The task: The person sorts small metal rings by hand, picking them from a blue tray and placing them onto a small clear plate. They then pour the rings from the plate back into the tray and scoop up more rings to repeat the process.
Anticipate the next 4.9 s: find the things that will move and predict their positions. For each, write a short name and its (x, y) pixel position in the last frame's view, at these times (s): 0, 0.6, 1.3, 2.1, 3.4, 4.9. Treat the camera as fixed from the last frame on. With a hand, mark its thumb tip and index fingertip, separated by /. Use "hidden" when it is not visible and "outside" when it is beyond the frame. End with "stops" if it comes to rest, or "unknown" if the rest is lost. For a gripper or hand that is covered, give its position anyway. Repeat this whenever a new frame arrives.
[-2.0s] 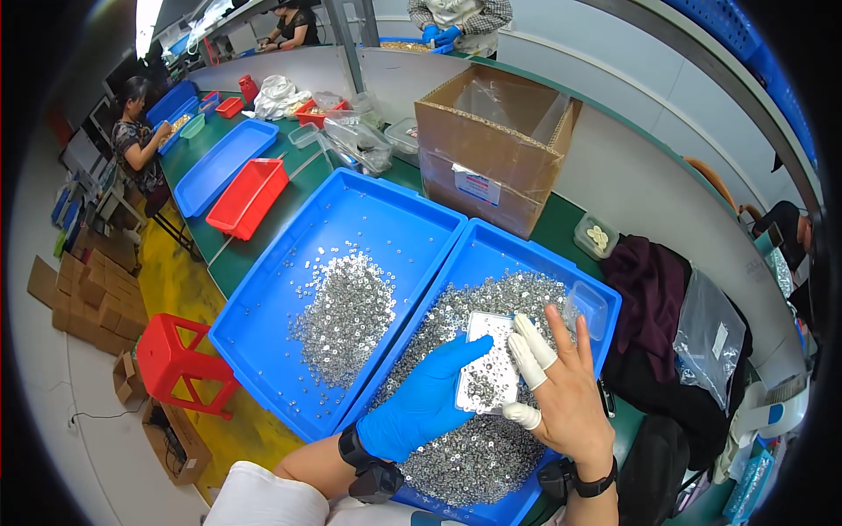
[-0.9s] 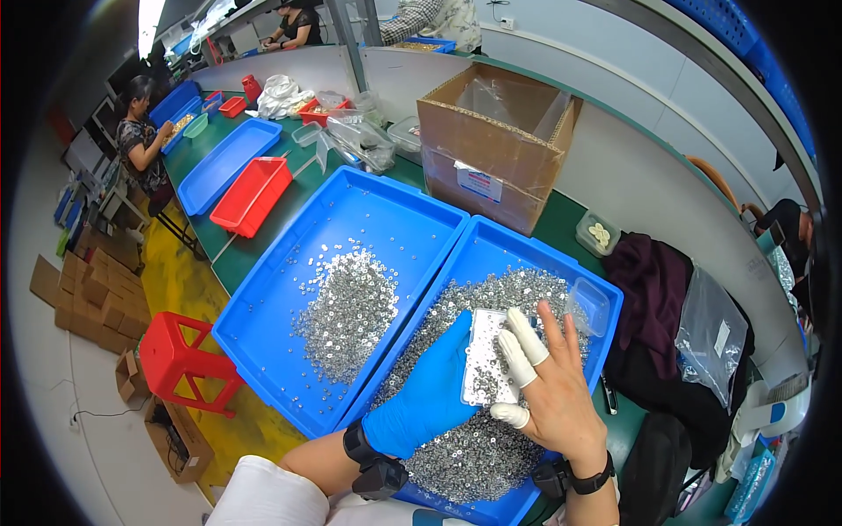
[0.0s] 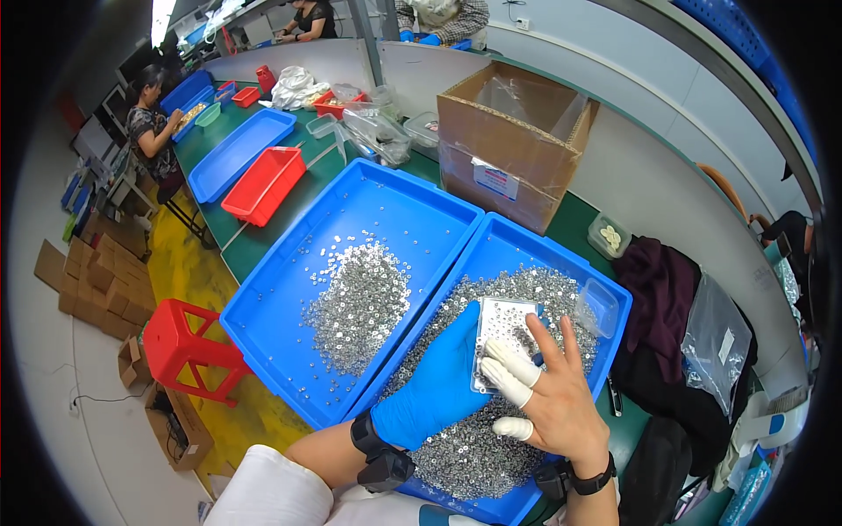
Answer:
right hand: (487, 426)/(492, 356) (481, 429)/(488, 352) (486, 442)/(493, 343) (483, 444)/(484, 353) (498, 418)/(515, 329) (515, 414)/(508, 345)

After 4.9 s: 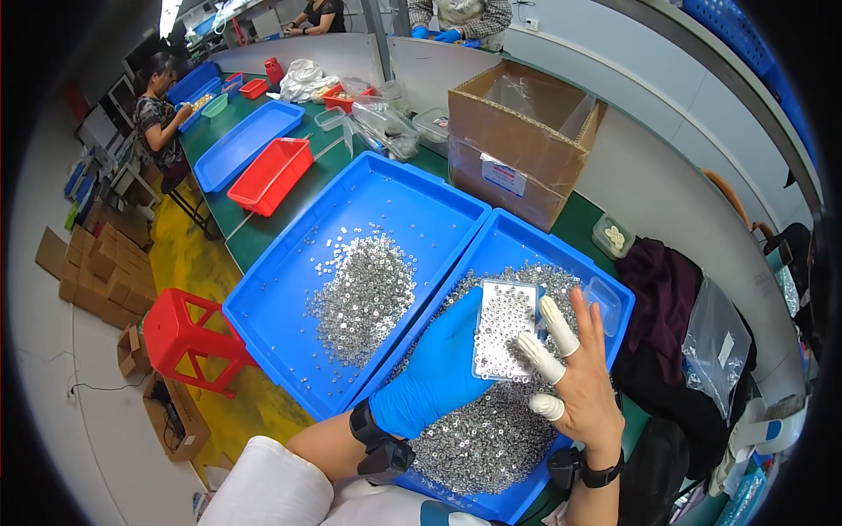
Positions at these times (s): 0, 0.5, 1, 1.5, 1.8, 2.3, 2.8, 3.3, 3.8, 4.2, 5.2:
small clear plate with metal rings: (505, 330) (521, 348) (511, 335) (497, 320) (501, 323) (507, 329) (498, 324) (503, 330) (508, 343) (516, 373) (507, 376)
left hand: (473, 290)/(520, 285) (481, 305)/(535, 306) (475, 291)/(523, 288) (459, 279)/(514, 277) unknown
right hand: (521, 406)/(515, 339) (495, 418)/(496, 355) (494, 431)/(489, 364) (538, 424)/(523, 364) (531, 426)/(515, 369) (498, 434)/(488, 375) (531, 418)/(526, 354) (523, 412)/(520, 350) (532, 399)/(533, 329) (579, 357)/(561, 314) (565, 352)/(548, 332)

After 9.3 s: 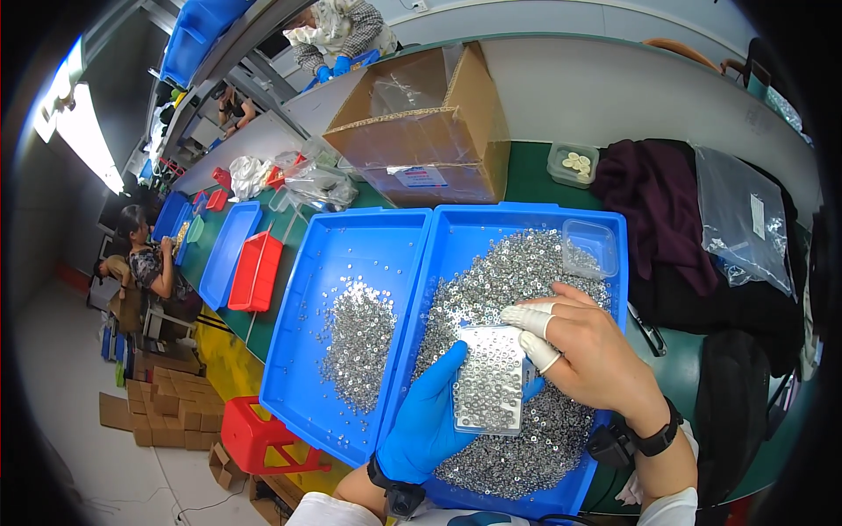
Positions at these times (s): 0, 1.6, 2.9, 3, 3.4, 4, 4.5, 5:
small clear plate with metal rings: hidden (491, 380) (476, 370) stops
right hand: (531, 344)/(507, 318) (529, 348)/(506, 318) (517, 399)/(486, 371) (513, 399)/(486, 375) (507, 391)/(482, 369) (504, 404)/(475, 374) (516, 379)/(482, 316) (512, 369)/(486, 314)

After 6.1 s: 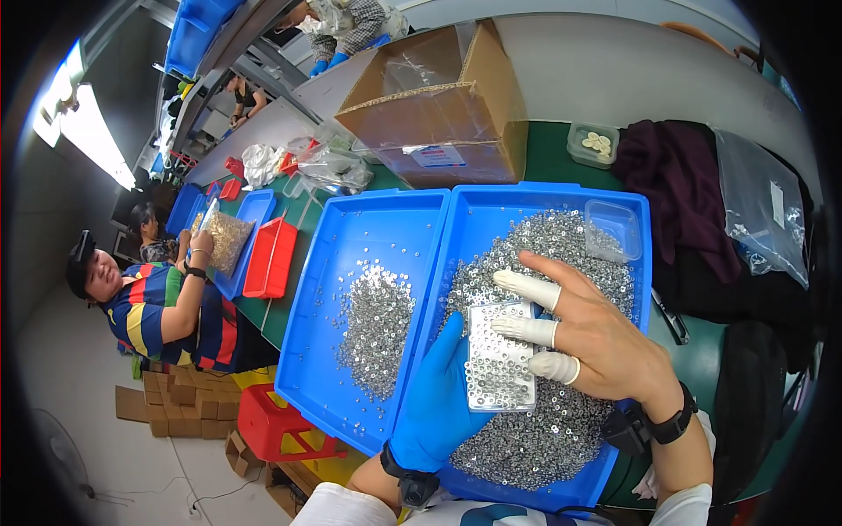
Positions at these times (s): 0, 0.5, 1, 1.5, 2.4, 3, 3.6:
right hand: (524, 371)/(501, 324) (527, 356)/(509, 310) (546, 361)/(522, 338) (546, 391)/(524, 372) (517, 404)/(495, 368) (521, 381)/(494, 333) (500, 411)/(485, 368)

